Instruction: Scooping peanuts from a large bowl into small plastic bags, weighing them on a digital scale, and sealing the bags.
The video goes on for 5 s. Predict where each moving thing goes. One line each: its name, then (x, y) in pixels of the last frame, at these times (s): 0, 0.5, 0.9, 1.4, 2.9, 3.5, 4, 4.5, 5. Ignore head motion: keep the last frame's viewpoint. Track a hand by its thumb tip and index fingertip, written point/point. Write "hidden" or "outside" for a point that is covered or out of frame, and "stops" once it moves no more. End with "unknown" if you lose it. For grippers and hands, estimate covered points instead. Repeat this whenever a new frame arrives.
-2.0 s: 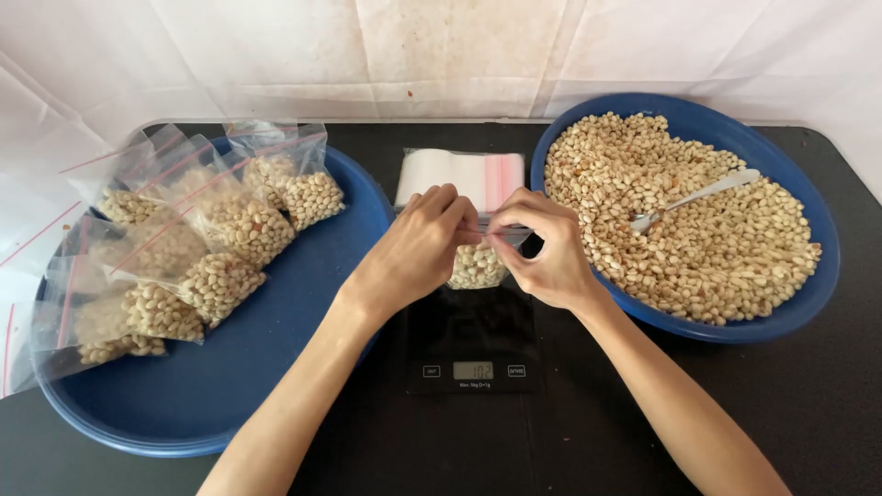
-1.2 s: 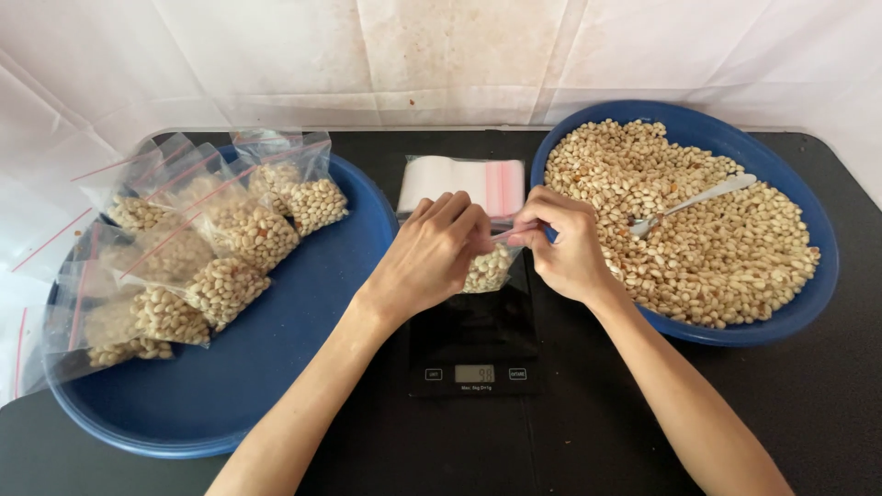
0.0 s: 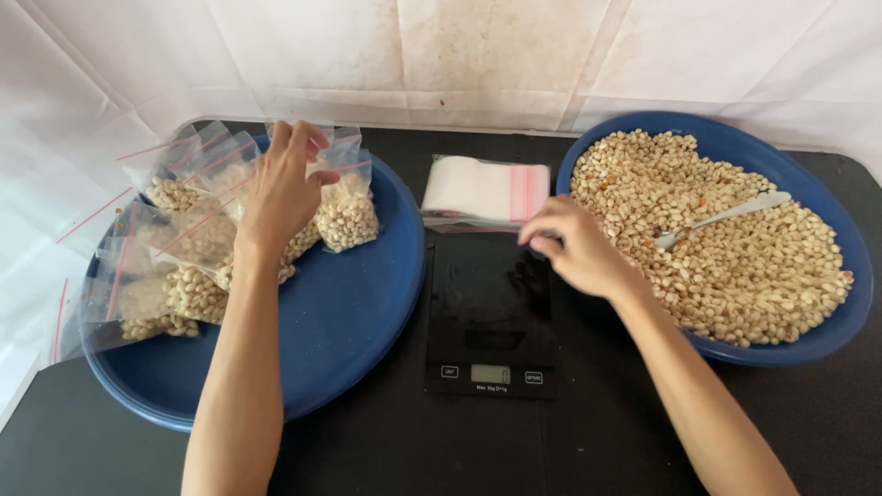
clear zip bag with red seal: hidden hidden hidden hidden (525, 218) (492, 197) (489, 231) (485, 224) (485, 236)
left hand: (333, 173)/(323, 150) (332, 182)/(343, 204) (321, 174)/(344, 187) (357, 184)/(358, 183) (521, 258)/(528, 213) (498, 243)/(497, 188) (496, 238)/(502, 192) (489, 232)/(491, 203) (481, 233)/(466, 245)
right hand: (532, 245)/(524, 247) (505, 229)/(489, 229) (491, 218)/(494, 210) (503, 214)/(499, 209) (546, 182)/(545, 183) (488, 224)/(493, 224) (498, 236)/(501, 247) (489, 228)/(513, 244) (491, 242)/(519, 255)

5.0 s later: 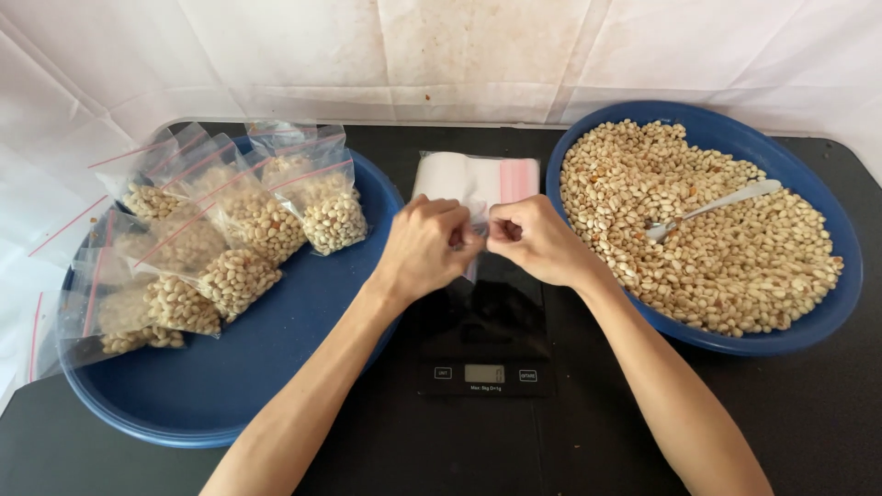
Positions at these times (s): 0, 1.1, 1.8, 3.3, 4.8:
clear zip bag with red seal: (474, 234) (495, 190) (494, 218) (479, 203) (474, 193)
left hand: (470, 230)/(455, 243) (470, 229)/(453, 241) (510, 263)/(502, 165) (448, 239)/(473, 154) (431, 240)/(473, 155)
right hand: (480, 240)/(509, 252) (510, 213)/(502, 162) (504, 223)/(490, 190) (481, 221)/(490, 226) (490, 222)/(472, 197)

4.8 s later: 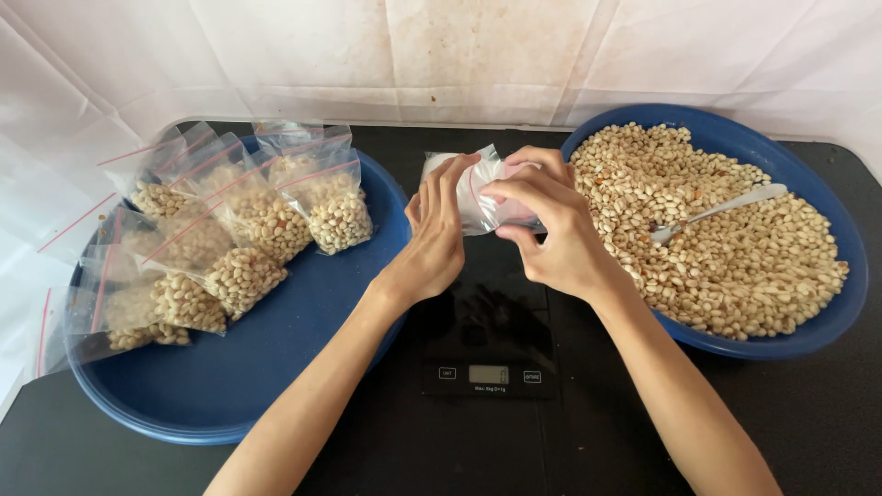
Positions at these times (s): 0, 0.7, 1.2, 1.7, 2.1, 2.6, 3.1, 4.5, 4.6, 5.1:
clear zip bag with red seal: (481, 193) (490, 200) (487, 203) (591, 218) (614, 217) (610, 202) (637, 206) (637, 200) (636, 202) (635, 208)
metal spoon: (718, 209) (718, 209) (718, 209) (710, 204) (801, 183) (736, 201) (760, 195) (751, 190) (745, 195) (759, 189)
left hand: (437, 240)/(480, 156) (470, 251)/(490, 164) (495, 237)/(491, 177) (647, 246)/(612, 181) (667, 252)/(607, 195) (625, 224)/(611, 180) (657, 226)/(651, 172) (665, 218)/(643, 170) (661, 224)/(641, 171) (654, 231)/(643, 177)
right hand: (496, 222)/(479, 197) (492, 223)/(483, 212) (562, 202)/(556, 178) (735, 185)/(727, 180) (850, 163)/(869, 152) (755, 191)/(757, 184) (809, 182)/(808, 177) (785, 180)/(785, 171) (783, 187)/(784, 177) (826, 188)/(813, 177)

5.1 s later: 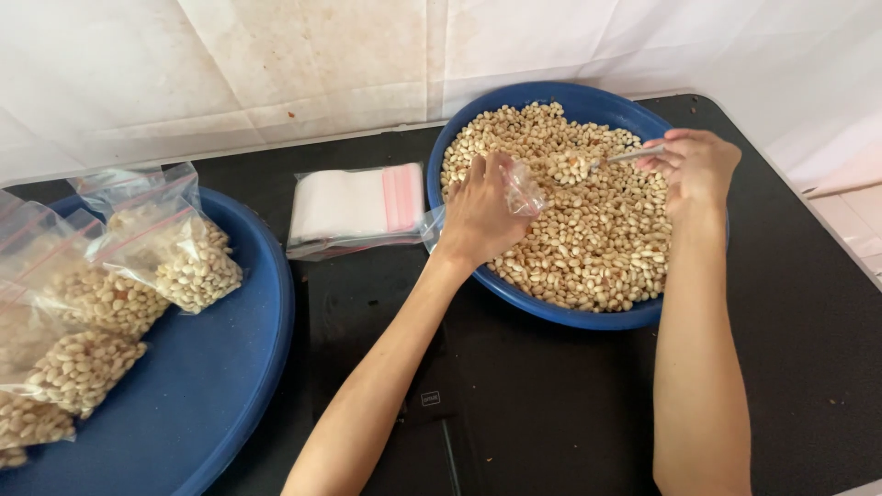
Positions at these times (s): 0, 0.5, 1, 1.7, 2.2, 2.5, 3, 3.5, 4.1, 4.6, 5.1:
clear zip bag with red seal: (509, 198) (515, 201) (516, 186) (510, 188) (528, 208) (506, 194) (505, 215) (505, 223) stops
metal spoon: (620, 157) (581, 146) (664, 140) (641, 179) (618, 182) (623, 176) (633, 165) (593, 148) (655, 151) (602, 181) (613, 155)
left hand: (531, 219)/(510, 166) (541, 217)/(515, 175) (535, 201)/(516, 160) (546, 158)/(509, 136) (576, 196)/(526, 158) (534, 174)/(512, 148) (538, 222)/(524, 169) (548, 228)/(531, 173) (527, 214)/(516, 174) (530, 220)/(513, 179) (536, 226)/(523, 182)
right hand: (678, 146)/(664, 138) (614, 119)/(603, 111) (706, 86)/(693, 80) (669, 158)/(664, 160) (641, 166)/(639, 161) (658, 158)/(650, 156) (675, 151)/(668, 138) (633, 122)/(627, 111) (682, 87)/(677, 91) (619, 160)/(622, 167) (652, 132)/(639, 128)

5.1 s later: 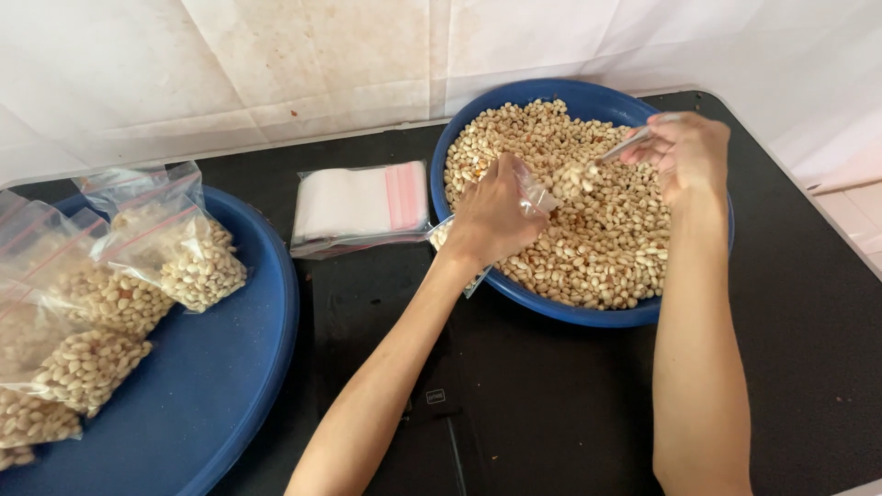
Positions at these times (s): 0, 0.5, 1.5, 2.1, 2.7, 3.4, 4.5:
metal spoon: (617, 150) (559, 129) (596, 163) (609, 141) (633, 110) (605, 170) (589, 145)
left hand: (541, 222)/(527, 178) (533, 215)/(522, 174) (530, 220)/(513, 181) (532, 223)/(517, 176) (521, 214)/(511, 176) (528, 218)/(510, 180) (529, 222)/(514, 175)
right hand: (656, 127)/(644, 123) (577, 90)/(571, 87) (625, 146)/(623, 143) (650, 121)/(648, 114) (693, 68)/(685, 45) (624, 152)/(624, 148) (636, 111)/(625, 101)

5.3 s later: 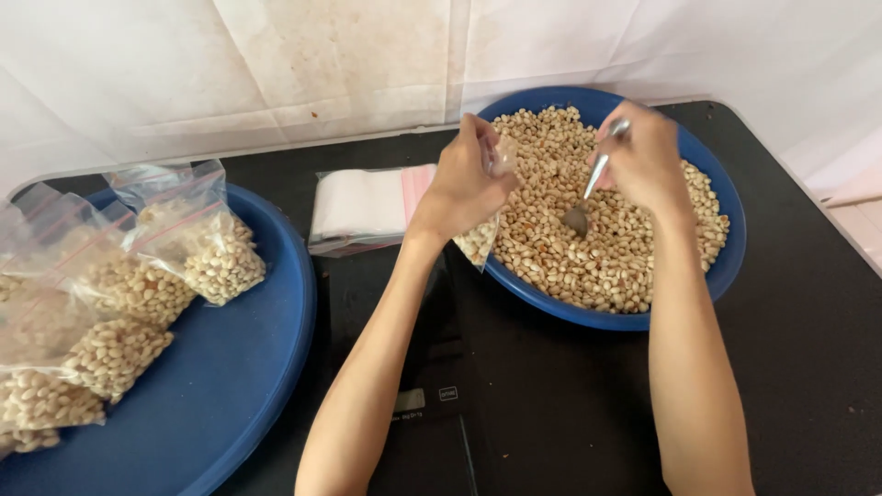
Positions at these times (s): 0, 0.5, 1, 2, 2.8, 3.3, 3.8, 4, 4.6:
clear zip bag with red seal: (484, 207) (432, 234) (412, 266) (408, 318) (402, 308) (407, 310) (412, 304) (409, 305) (405, 305)
metal spoon: (597, 175) (581, 187) (567, 198) stops
left hand: (503, 180)/(493, 147) (443, 191)/(427, 157) (409, 287)/(358, 203) (409, 357)/(386, 310) (377, 346)/(371, 324) (360, 360)/(367, 311) (385, 347)/(376, 304) (379, 347)/(376, 300) (360, 344)/(361, 287)
right hand: (605, 138)/(595, 145) (504, 168)/(516, 100) (401, 313)/(402, 232) (414, 343)/(409, 291) (412, 350)/(405, 292) (404, 355)/(411, 296) (422, 337)/(412, 288) (416, 341)/(411, 284) (425, 339)/(429, 279)

